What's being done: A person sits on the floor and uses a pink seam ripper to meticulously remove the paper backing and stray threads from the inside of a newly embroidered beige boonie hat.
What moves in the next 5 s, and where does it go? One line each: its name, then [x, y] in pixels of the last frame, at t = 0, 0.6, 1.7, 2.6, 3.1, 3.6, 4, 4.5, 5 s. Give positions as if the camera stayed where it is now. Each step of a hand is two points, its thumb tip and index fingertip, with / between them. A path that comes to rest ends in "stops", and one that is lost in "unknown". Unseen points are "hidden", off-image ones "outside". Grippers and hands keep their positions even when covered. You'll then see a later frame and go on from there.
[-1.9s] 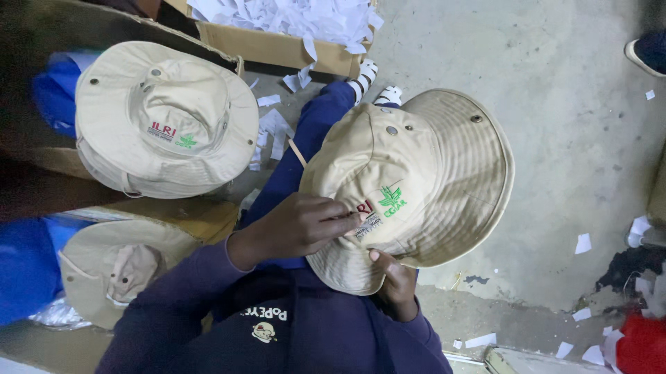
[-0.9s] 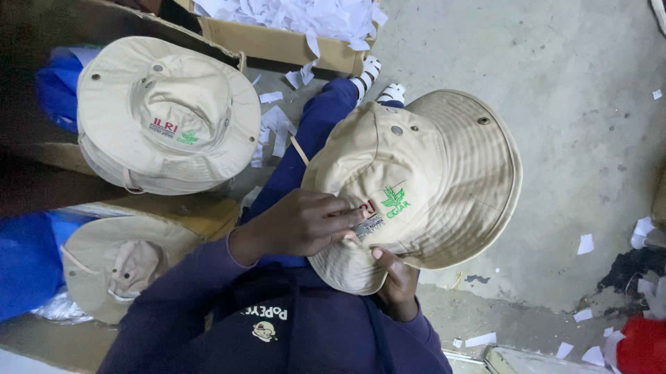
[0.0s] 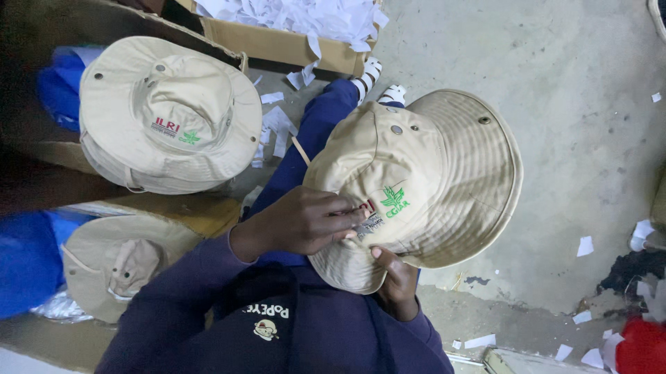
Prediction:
left hand: [350, 240]/[367, 224] [351, 234]/[368, 225] [356, 237]/[362, 217] [358, 233]/[367, 218] [367, 235]/[399, 226] [356, 241]/[376, 214] [354, 240]/[375, 218] [359, 238]/[375, 215] [347, 232]/[374, 223]
right hand: [374, 257]/[377, 223] [375, 252]/[379, 225] [372, 257]/[364, 251] [373, 258]/[372, 219] [368, 260]/[362, 243] [367, 258]/[359, 239] [364, 260]/[369, 228] [361, 262]/[355, 255] [360, 260]/[354, 251]

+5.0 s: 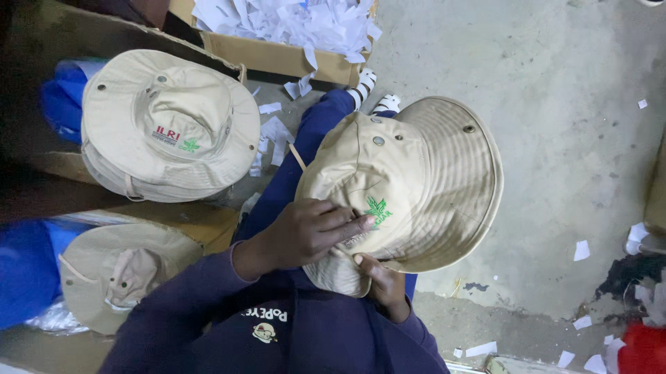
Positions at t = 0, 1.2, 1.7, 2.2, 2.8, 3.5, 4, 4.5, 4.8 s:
beige embroidered boonie hat: [393, 194] [395, 191] [401, 191] [406, 185] [393, 184] [399, 186] [394, 187] [379, 261] [297, 208]
beige boonie hat with multicolored emblem: [129, 275] [129, 275] [129, 275] [129, 275] [129, 275] [132, 270] [101, 293] [407, 100] [416, 183]
small metal thread snips: [366, 226] hidden hidden [349, 229] hidden hidden [117, 236] [348, 309] [340, 284]
left hand: [345, 233]/[371, 224] [338, 231]/[365, 221] [347, 231]/[368, 221] [340, 243]/[350, 227] [104, 250]/[79, 230] [113, 233]/[90, 219] [104, 265]/[112, 255] [344, 276]/[350, 268] [343, 274]/[337, 278]
right hand: [359, 263]/[353, 255] [359, 264]/[352, 251] [367, 270]/[362, 262] [375, 270]/[375, 258] [379, 248]/[378, 236] [385, 242]/[383, 232] [383, 233]/[382, 217] [393, 235]/[384, 226] [408, 250]/[401, 242]

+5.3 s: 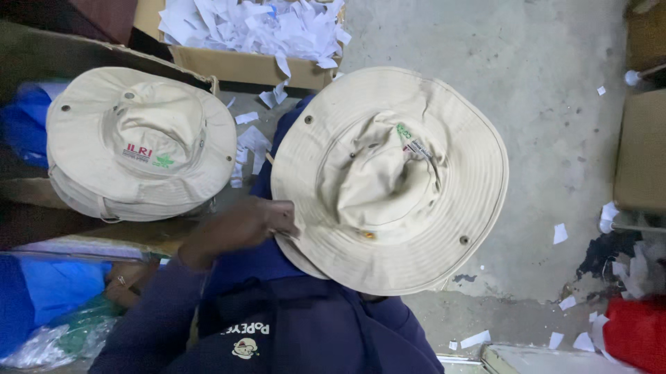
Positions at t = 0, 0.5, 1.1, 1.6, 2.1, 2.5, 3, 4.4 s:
beige embroidered boonie hat: [300, 260] hidden hidden [368, 199] [365, 220] [364, 214] stops
beige boonie hat with multicolored emblem: [389, 181] [390, 189] [376, 184] [80, 315] [123, 296] stops
small metal thread snips: [328, 240] [335, 182] hidden hidden [348, 239] [343, 242] [339, 245] [344, 247]
left hand: [287, 236]/[293, 244] [357, 208]/[349, 175] [309, 194]/[310, 181] [68, 287]/[53, 294] [337, 254]/[352, 227] [336, 255]/[349, 237] [324, 255]/[341, 238] [334, 258]/[346, 234]
right hand: [398, 253]/[392, 246] [393, 246]/[387, 238] [359, 249]/[354, 242] [357, 248]/[360, 224] [379, 273]/[369, 224] [359, 273]/[347, 268] [343, 286]/[337, 275] [341, 277]/[341, 259]

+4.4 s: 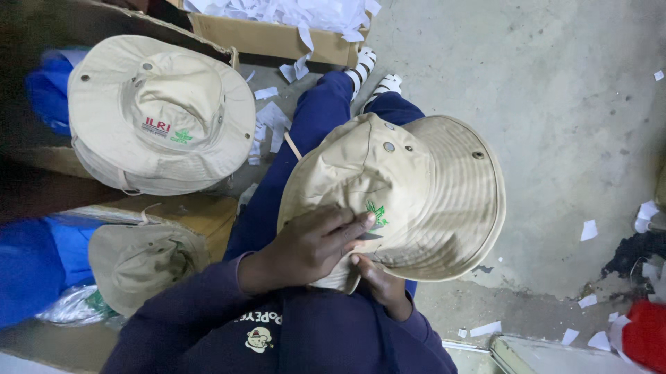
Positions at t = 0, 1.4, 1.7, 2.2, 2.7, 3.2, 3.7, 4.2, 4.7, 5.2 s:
left hand: [356, 247]/[371, 223] [354, 242]/[372, 222] [352, 242]/[372, 223] [351, 239]/[371, 221] [355, 242]/[371, 224] [350, 234]/[370, 223] [354, 240]/[371, 218] [355, 236]/[370, 219] stops
right hand: [360, 263]/[360, 245] [363, 260]/[358, 255] [362, 258]/[356, 257] [362, 259]/[354, 255] [361, 257]/[354, 256] [361, 257]/[356, 256] [360, 258]/[357, 253] [360, 264]/[352, 258] stops

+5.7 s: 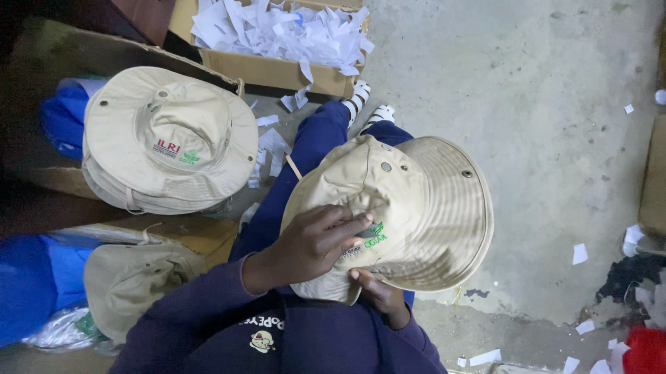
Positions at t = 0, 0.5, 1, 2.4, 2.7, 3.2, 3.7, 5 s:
small metal thread snips: [365, 233] [366, 231] [364, 234] [364, 231] [361, 232] [354, 247] [359, 246] [342, 210]
left hand: [356, 247]/[372, 222] [354, 242]/[371, 219] [357, 244]/[370, 222] [350, 240]/[367, 229] [352, 246]/[363, 228] [344, 258]/[360, 241] [350, 258]/[362, 237] [351, 239]/[353, 194]
right hand: [356, 279]/[349, 277] [356, 279]/[353, 274] [356, 282]/[350, 281] [353, 287]/[345, 277] [356, 293]/[349, 287] [355, 283]/[346, 275] [357, 280]/[352, 271] [357, 276]/[356, 279]

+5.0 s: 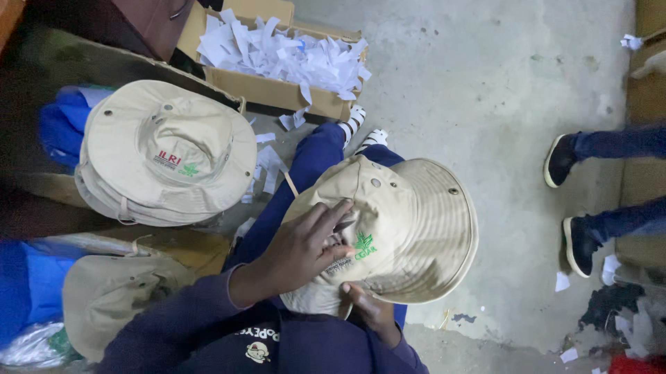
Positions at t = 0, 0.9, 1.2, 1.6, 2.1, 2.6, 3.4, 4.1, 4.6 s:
small metal thread snips: [341, 225] [344, 256] [345, 266] [349, 261] [343, 266] [317, 247] [329, 262] [331, 256] [135, 126]
left hand: [349, 254]/[352, 210] [337, 273]/[351, 250] [337, 278]/[351, 255] [331, 269]/[352, 257] [335, 274]/[350, 258] [316, 265]/[326, 247] [320, 270]/[331, 258] [320, 265]/[335, 257] [146, 151]/[142, 142]
right hand: [349, 293]/[348, 296] [365, 283]/[362, 276] [364, 282]/[360, 277] [362, 282]/[362, 254] [361, 284]/[357, 261] [367, 285]/[360, 265] [365, 288]/[353, 280] [367, 286]/[349, 270] unknown

